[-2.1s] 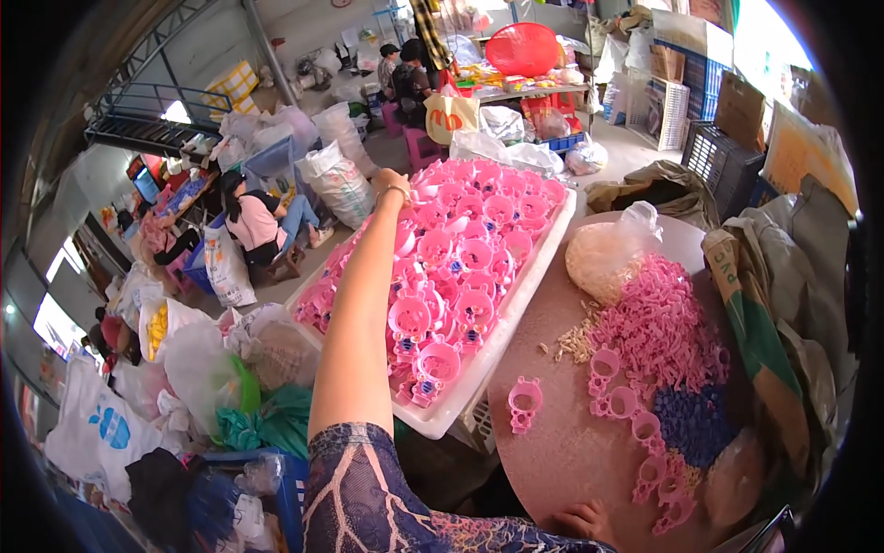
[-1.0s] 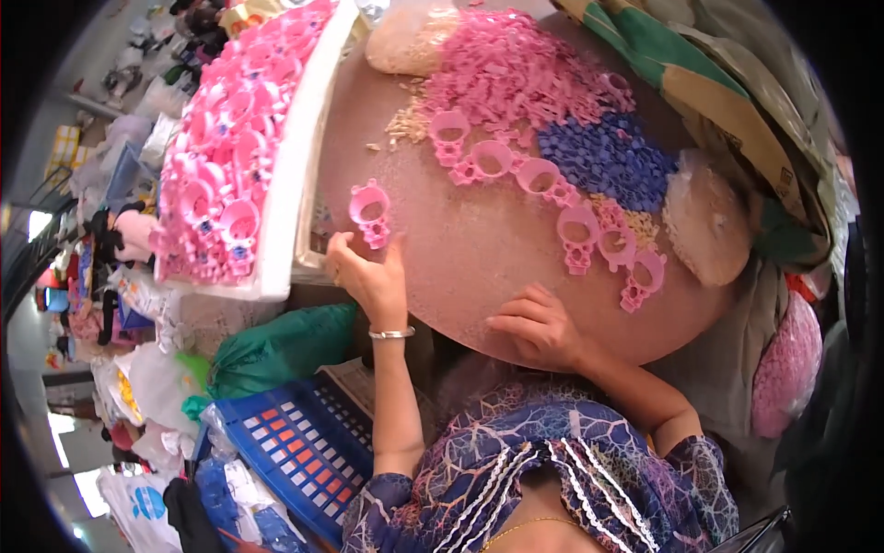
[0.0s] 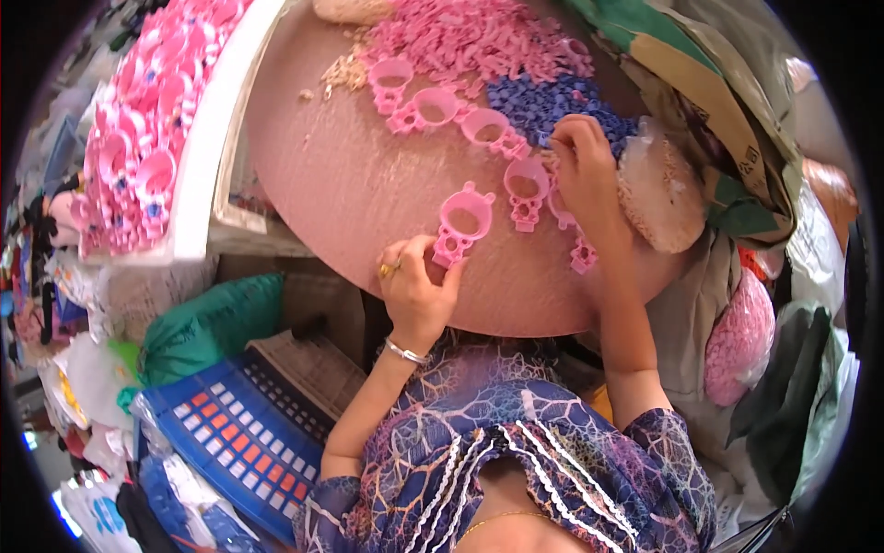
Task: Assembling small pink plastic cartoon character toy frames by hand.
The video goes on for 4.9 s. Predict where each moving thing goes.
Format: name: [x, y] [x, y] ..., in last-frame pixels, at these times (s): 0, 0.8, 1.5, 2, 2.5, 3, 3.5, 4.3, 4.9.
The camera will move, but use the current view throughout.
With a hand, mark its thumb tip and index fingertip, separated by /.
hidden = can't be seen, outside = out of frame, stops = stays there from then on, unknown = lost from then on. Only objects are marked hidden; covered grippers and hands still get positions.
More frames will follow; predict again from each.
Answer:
pink cartoon toy frame: [463, 224] [465, 228] [452, 220] [460, 221] [444, 227] [440, 223] [443, 223] [458, 228] [459, 225]
small blue plastic insert: hidden [459, 246] [451, 245] [451, 246] [438, 252] [430, 248] [435, 249] [450, 250] [452, 250]
small cream plastic peg: hidden hidden hidden hidden hidden hidden hidden [481, 221] [461, 243]
left hand: [461, 258]/[431, 240] [467, 264]/[439, 236] [461, 265]/[443, 249] [458, 265]/[432, 249] [449, 262]/[422, 248] [440, 259]/[415, 240] [442, 260]/[416, 238] [461, 264]/[429, 242] [461, 264]/[437, 242]
right hand: [549, 149]/[550, 142] [486, 256]/[471, 246] [464, 258]/[465, 252] [464, 248]/[472, 236] [553, 189]/[553, 181] [601, 200]/[598, 190] [573, 199]/[574, 198] [496, 226]/[488, 220] [485, 248]/[475, 238]

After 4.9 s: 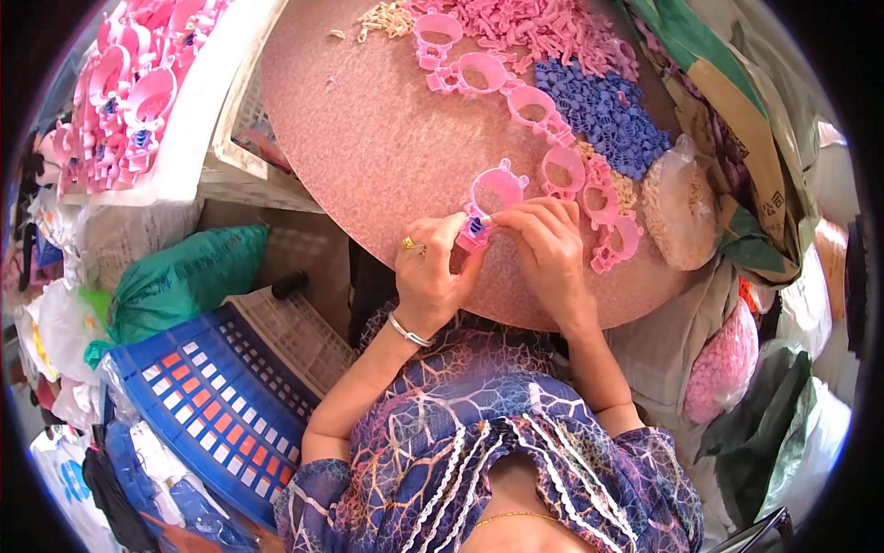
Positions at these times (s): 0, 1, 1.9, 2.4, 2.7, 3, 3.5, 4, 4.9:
small cream plastic peg: hidden hidden hidden hidden hidden hidden [423, 86] [483, 200] hidden
left hand: [480, 241]/[463, 214] [485, 248]/[472, 240] [477, 245]/[451, 234] [481, 248]/[471, 245] [479, 234]/[459, 208] [483, 231]/[463, 205] [479, 231]/[458, 207] [479, 242]/[458, 214] [480, 247]/[463, 233]
right hand: [510, 229]/[503, 217] [491, 228]/[499, 216] [494, 232]/[499, 221] [494, 223]/[495, 220] [470, 93]/[461, 79] [391, 44]/[377, 29] [446, 101]/[434, 98] [501, 202]/[496, 193] [484, 219]/[493, 211]

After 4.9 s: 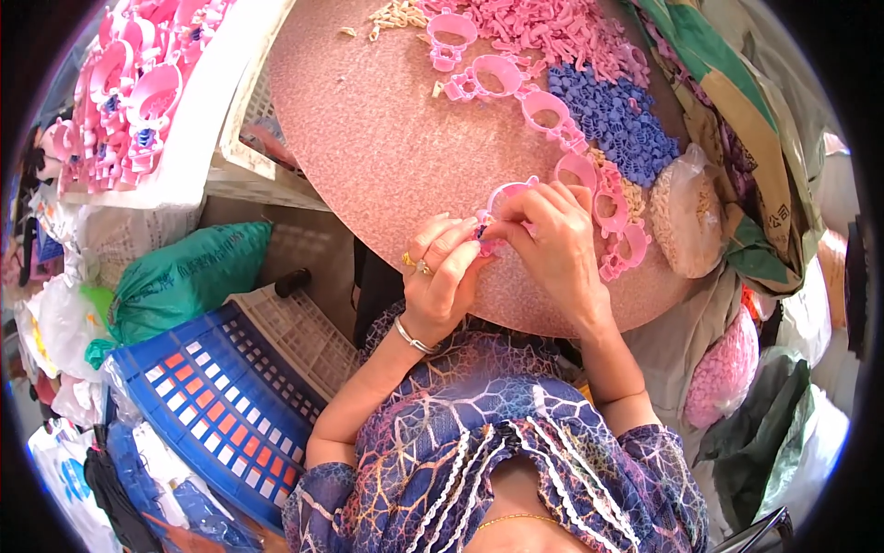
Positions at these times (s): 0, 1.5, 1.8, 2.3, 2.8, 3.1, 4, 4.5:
pink cartoon toy frame: [506, 210] [501, 223] [504, 219] [497, 269] [458, 287] [460, 278] [457, 238] [467, 232]
small blue plastic insert: [481, 232] [485, 241] [482, 233] [465, 271] [448, 306] [451, 298] [445, 262] [454, 255]
left hand: [491, 253]/[476, 241] [490, 260]/[474, 241] [486, 256]/[482, 228] [459, 294]/[469, 272] [425, 309]/[443, 309] [431, 296]/[443, 310] [455, 267]/[444, 265] [460, 261]/[449, 259]
right hand: [496, 226]/[505, 218] [529, 229]/[518, 203] [559, 234]/[559, 217] [524, 283]/[529, 257] [470, 306]/[467, 275] [472, 300]/[471, 265] [517, 181]/[522, 164] [537, 79]/[531, 68]

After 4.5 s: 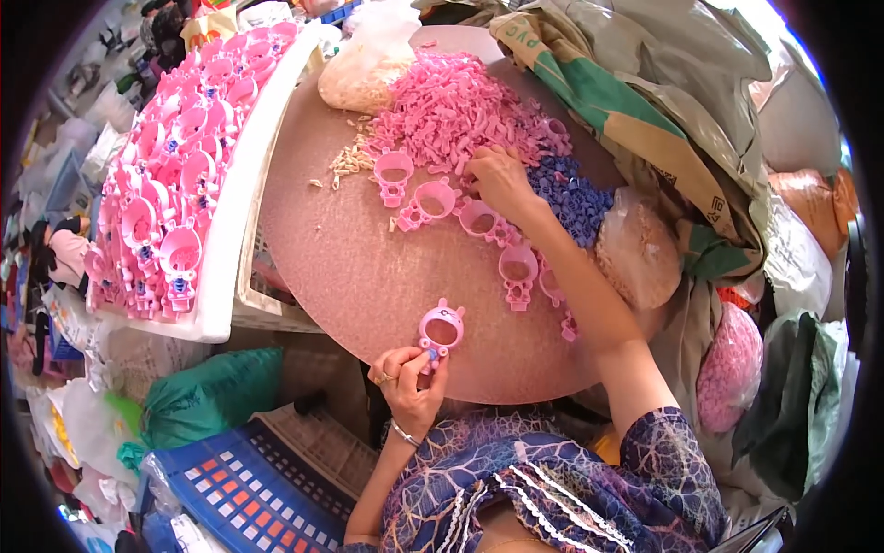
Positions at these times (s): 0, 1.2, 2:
small pink toy limb: hidden [469, 355] [461, 338]
left hand: [441, 358]/[429, 358] [450, 358]/[427, 338] [444, 356]/[426, 338]
right hand: [474, 183]/[467, 175] [466, 363]/[473, 350] [460, 342]/[473, 325]

